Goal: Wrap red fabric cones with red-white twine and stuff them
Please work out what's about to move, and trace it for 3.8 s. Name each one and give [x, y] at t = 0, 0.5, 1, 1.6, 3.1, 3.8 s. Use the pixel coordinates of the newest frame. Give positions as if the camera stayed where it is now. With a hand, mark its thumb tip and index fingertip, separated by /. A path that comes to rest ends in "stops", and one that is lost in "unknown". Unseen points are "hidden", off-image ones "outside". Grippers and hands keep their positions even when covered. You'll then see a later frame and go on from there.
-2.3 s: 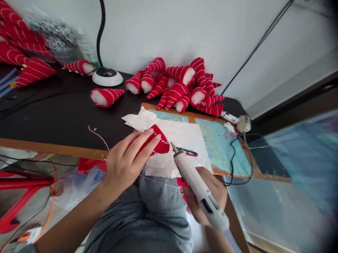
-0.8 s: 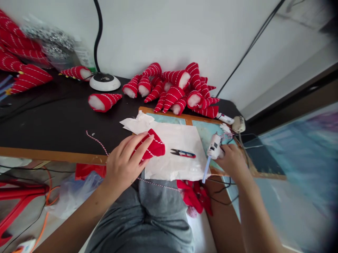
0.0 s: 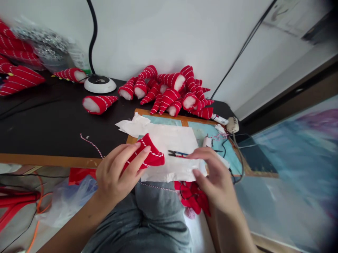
red fabric cone wrapped in twine: [148, 154] [157, 158] [158, 159] [162, 152] [148, 144] [155, 141]
left hand: [143, 156]/[147, 148] [152, 160]/[159, 155] [153, 159]/[159, 156] [155, 159]/[165, 154] [156, 130]/[150, 133] [160, 135]/[157, 133]
right hand: [195, 165]/[192, 158] [173, 166]/[173, 160] [170, 167]/[170, 161] [160, 162]/[173, 140] [154, 162]/[147, 158] [164, 156]/[164, 151]

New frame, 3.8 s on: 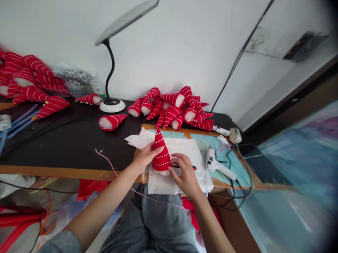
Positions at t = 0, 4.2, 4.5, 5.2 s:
red fabric cone wrapped in twine: [161, 153] [151, 118] stops
plain red stuffed fabric cone: hidden [214, 223] [187, 210] [123, 180]
right hand: [169, 167]/[169, 162] [230, 237]/[217, 235] unknown

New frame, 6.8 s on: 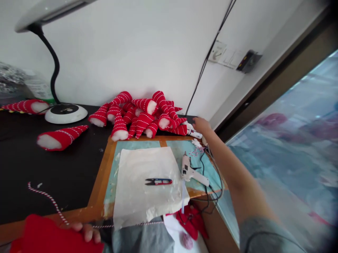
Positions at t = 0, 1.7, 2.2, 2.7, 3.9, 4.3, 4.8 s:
white hot glue gun: [190, 171] [190, 171] [190, 171] [190, 171] [202, 223] [166, 238] [163, 237]
plain red stuffed fabric cone: [53, 238] hidden [95, 201] [120, 196] [118, 233] [114, 235] [112, 235]

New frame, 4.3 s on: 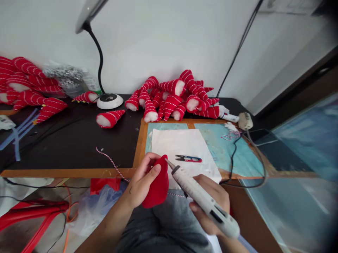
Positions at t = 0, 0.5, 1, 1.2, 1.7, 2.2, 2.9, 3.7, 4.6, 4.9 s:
white hot glue gun: [201, 197] [198, 195] [197, 197] [198, 198] [197, 197] [196, 197] [201, 188] [199, 201] stops
plain red stuffed fabric cone: [158, 184] [156, 183] [157, 184] [157, 184] [157, 186] [157, 185] [157, 191] [132, 157] [129, 156] [129, 156]
left hand: [160, 162]/[161, 162] [159, 163]/[159, 162] [158, 163]/[159, 163] [159, 163]/[159, 163] [159, 163]/[159, 163] [159, 162]/[159, 162] [159, 167]/[162, 169] [148, 161]/[153, 165] [146, 162]/[151, 165] [146, 162]/[150, 165]
right hand: [192, 205]/[192, 200] [189, 200]/[190, 200] [188, 202]/[193, 204] [189, 201]/[193, 205] [188, 199]/[192, 204] [188, 201]/[189, 202] [191, 192]/[190, 192] [191, 208]/[192, 208] [194, 208]/[195, 210] [192, 207]/[194, 207]

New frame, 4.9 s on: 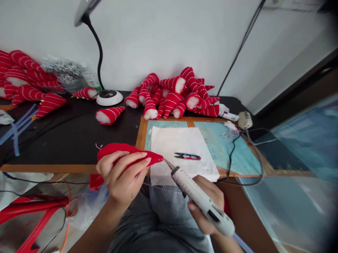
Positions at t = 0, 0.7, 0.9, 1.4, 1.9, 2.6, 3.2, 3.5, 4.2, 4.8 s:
white hot glue gun: [199, 197] [205, 172] [215, 151] [215, 146] [212, 148] stops
plain red stuffed fabric cone: [128, 153] [140, 163] [140, 186] [148, 188] [147, 187] [157, 195] [157, 198] [157, 199] [156, 196] [157, 195]
red-white twine: [98, 147] [98, 147] [98, 147] [98, 147] [98, 147] [112, 165] [143, 169] [143, 169] [142, 166] [142, 166]
left hand: [144, 158]/[149, 161] [147, 163]/[146, 162] [141, 171]/[137, 165] [144, 159]/[147, 159] [126, 154]/[130, 152] [112, 144]/[112, 147] [152, 166]/[151, 171] [153, 167]/[152, 172] [155, 168]/[144, 169] [155, 164]/[146, 166]
right hand: [189, 202]/[191, 202] [201, 172]/[204, 174] [221, 153]/[218, 152] [216, 147]/[217, 141] [149, 176]/[149, 169] [156, 179]/[153, 175] [161, 178]/[152, 177] [159, 177]/[150, 177] [155, 178]/[147, 178] [156, 178]/[148, 180]

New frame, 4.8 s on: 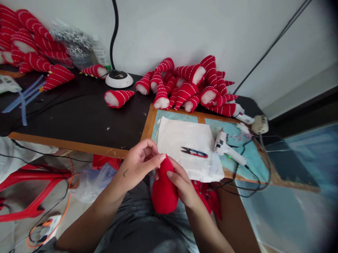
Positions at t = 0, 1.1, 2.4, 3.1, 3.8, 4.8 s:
plain red stuffed fabric cone: [165, 187] [165, 190] [170, 197] [170, 194] [167, 188] [174, 201]
red-white twine: [161, 156] [159, 160] [166, 161] [161, 163] [161, 163] [165, 176]
left hand: [168, 156]/[156, 156] [162, 158]/[161, 152] [165, 159]/[164, 160] [166, 163]/[164, 162] [168, 163]/[164, 159] [173, 182]/[172, 176]
right hand: [166, 170]/[156, 170] [155, 185]/[164, 167] [178, 171]/[170, 169] [171, 179]/[171, 168] [168, 174]/[165, 167] [173, 177]/[167, 152]

